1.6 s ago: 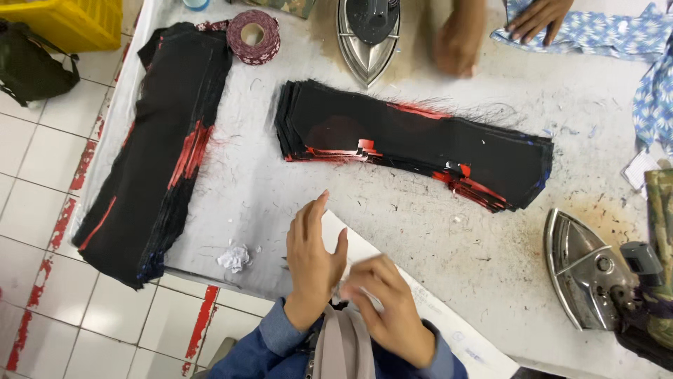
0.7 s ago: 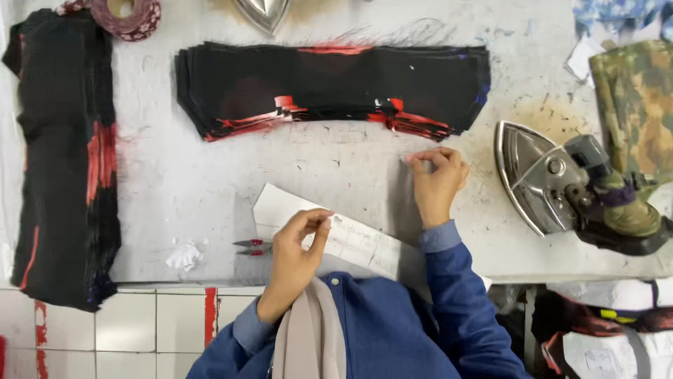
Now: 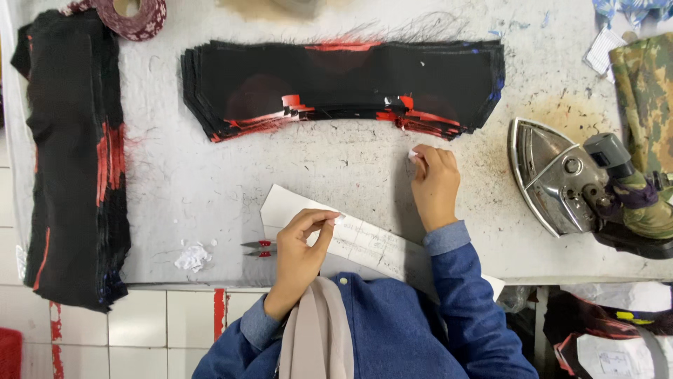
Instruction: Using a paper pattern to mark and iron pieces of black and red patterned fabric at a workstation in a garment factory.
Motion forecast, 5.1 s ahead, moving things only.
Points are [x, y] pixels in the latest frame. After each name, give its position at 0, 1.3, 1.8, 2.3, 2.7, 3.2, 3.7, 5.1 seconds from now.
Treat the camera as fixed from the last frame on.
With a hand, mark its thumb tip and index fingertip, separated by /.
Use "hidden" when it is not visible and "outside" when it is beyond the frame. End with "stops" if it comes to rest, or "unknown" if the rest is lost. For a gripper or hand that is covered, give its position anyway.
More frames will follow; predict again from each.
black and red fabric piece: [68, 158] [68, 158] [68, 158] [61, 167] [80, 165] [72, 195] [79, 192] [349, 216]
small white sticker: [339, 219] [327, 238] [196, 263] hidden hidden hidden hidden hidden
small white sticker: hidden hidden hidden hidden hidden [103, 243] [120, 241] [359, 273]
left hand: [332, 220]/[338, 214] [327, 240]/[311, 238] [202, 266]/[189, 271] [76, 252]/[74, 253] [115, 213]/[102, 224] [64, 240]/[42, 262] [71, 245]/[65, 260] [353, 271]/[348, 271]
right hand: [414, 156]/[415, 155] [332, 236]/[354, 205] [330, 235]/[328, 221] [341, 217]/[336, 218] [346, 211]/[341, 213] [346, 210]/[340, 213] [349, 207]/[342, 211] [370, 232]/[382, 184]

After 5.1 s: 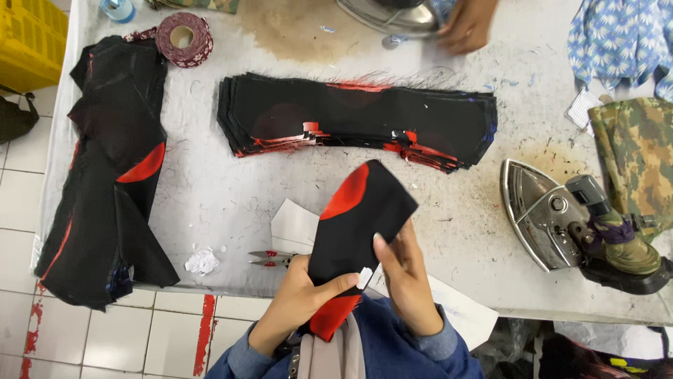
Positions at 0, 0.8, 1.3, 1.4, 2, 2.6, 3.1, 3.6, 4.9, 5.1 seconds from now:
black and red fabric piece: [357, 226] [348, 237] [365, 238] [367, 244] [360, 246] [370, 255] [370, 255] [380, 257] [374, 246] [366, 241]
small white sticker: [364, 278] [362, 260] [363, 281] [362, 280] [360, 275] hidden hidden hidden [381, 269] [409, 250]
left hand: [358, 276]/[353, 277] [352, 276]/[341, 266] [355, 288]/[349, 262] [352, 280]/[344, 248] [355, 286]/[343, 245] [351, 297]/[348, 265] [357, 292]/[339, 271] [357, 291]/[341, 275] [368, 284]/[332, 284] [361, 273]/[338, 265]
right hand: [377, 239]/[390, 199] [365, 279]/[363, 269] [367, 286]/[373, 289] [369, 286]/[366, 277] [374, 271]/[363, 256] [366, 299]/[365, 294] [368, 295]/[366, 297] [369, 303]/[370, 301] [401, 249]/[396, 262] [414, 244]/[407, 252]

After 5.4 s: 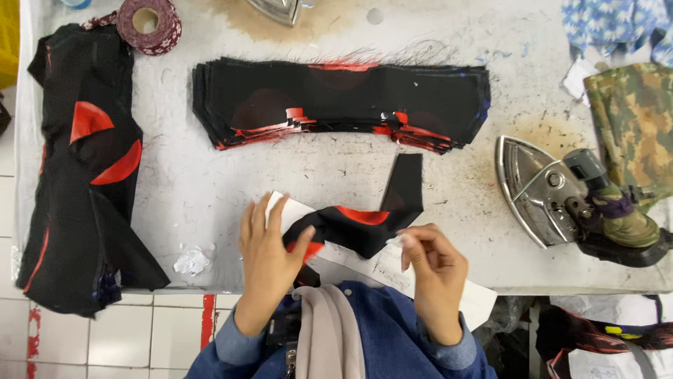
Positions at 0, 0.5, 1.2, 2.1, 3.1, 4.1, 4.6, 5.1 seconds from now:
black and red fabric piece: [357, 226] [333, 229] [331, 233] [346, 220] [313, 251] [294, 257] [291, 262] [281, 265]
small white sticker: [396, 241] [290, 292] hidden hidden hidden hidden hidden hidden
small white sticker: hidden [311, 253] [311, 253] hidden [337, 268] [336, 286] hidden hidden
left hand: [310, 230]/[286, 195] [287, 281]/[284, 282] [300, 235]/[280, 213] [272, 258]/[263, 220] [339, 280]/[332, 293] [332, 294]/[322, 312] [330, 308]/[333, 309] [324, 309]/[321, 320]
right hand: [406, 236]/[401, 235] [313, 291]/[321, 262] [348, 257]/[339, 232] [370, 274]/[367, 273] [347, 280]/[338, 266] [344, 292]/[340, 290] [345, 306]/[336, 294] [342, 307]/[337, 299]

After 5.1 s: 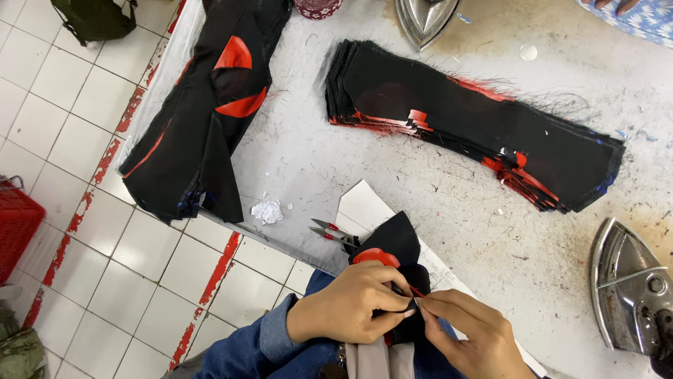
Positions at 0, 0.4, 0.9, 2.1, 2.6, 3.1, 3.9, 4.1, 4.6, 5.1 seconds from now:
black and red fabric piece: [394, 253] [395, 254] [396, 255] [396, 253] [397, 247] [399, 245] [409, 261] [413, 255] [391, 250] [391, 250]
small white sticker: hidden hidden hidden hidden hidden hidden [489, 272] [451, 285] [429, 308] [295, 213]
left hand: [410, 310]/[399, 318] [407, 313]/[399, 317] [404, 306]/[400, 317] [420, 298]/[415, 296] [426, 288]/[417, 298] [428, 286]/[423, 288] [429, 285]/[414, 291] [420, 270]/[407, 221] [426, 307]/[425, 299] [298, 216]/[298, 209]
right hand: [422, 315]/[420, 306] [419, 318]/[415, 309] [420, 308]/[420, 309] [427, 292]/[421, 290] [442, 279]/[435, 288] [444, 270]/[425, 272] [501, 270]/[491, 277] [453, 284]/[481, 246] [427, 315]/[457, 246] [421, 259]/[431, 243]

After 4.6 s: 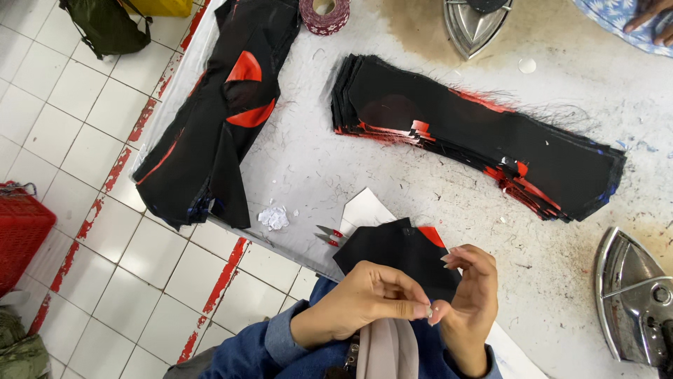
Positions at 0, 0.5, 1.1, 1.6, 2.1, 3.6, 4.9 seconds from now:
black and red fabric piece: [400, 253] [400, 253] [384, 260] [388, 262] [389, 271] [462, 225] [456, 221]
small white sticker: [430, 313] [300, 220] hidden hidden hidden hidden hidden
left hand: [426, 312]/[426, 304] [303, 223]/[303, 217] [278, 241]/[286, 230] [281, 222]/[284, 225] [342, 240]/[340, 208] [314, 198]/[338, 172] [334, 173]/[326, 173]
right hand: [428, 320]/[458, 253] [423, 267]/[433, 251] [409, 260]/[423, 229] [415, 264]/[428, 263] [419, 288]/[429, 288] [553, 338]/[549, 281] [512, 264]/[544, 251]

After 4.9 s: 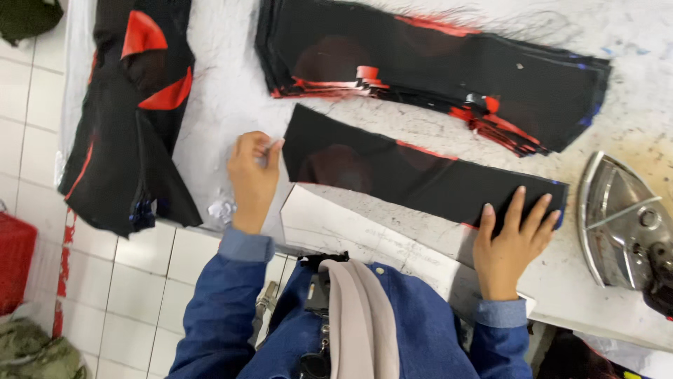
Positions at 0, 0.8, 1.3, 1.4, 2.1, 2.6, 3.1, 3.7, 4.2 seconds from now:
white paper collar pattern: [400, 251] [400, 251] [400, 251] [400, 251] [400, 251] [448, 219] [388, 324] [425, 178] [419, 177]
left hand: [279, 142]/[268, 143] [310, 260]/[312, 251] [337, 143]/[328, 110] [329, 140]/[319, 109] [285, 160]/[279, 132] [384, 267]/[385, 260] [282, 223]/[295, 187] [311, 152]/[295, 158] [314, 146]/[295, 158]
right hand: [488, 209]/[522, 190] [394, 219]/[386, 204] [491, 204]/[520, 185] [488, 204]/[519, 186] [491, 289]/[541, 281] [582, 307]/[582, 311] [596, 341]/[574, 341] [552, 215]/[575, 218] [544, 211]/[559, 210]

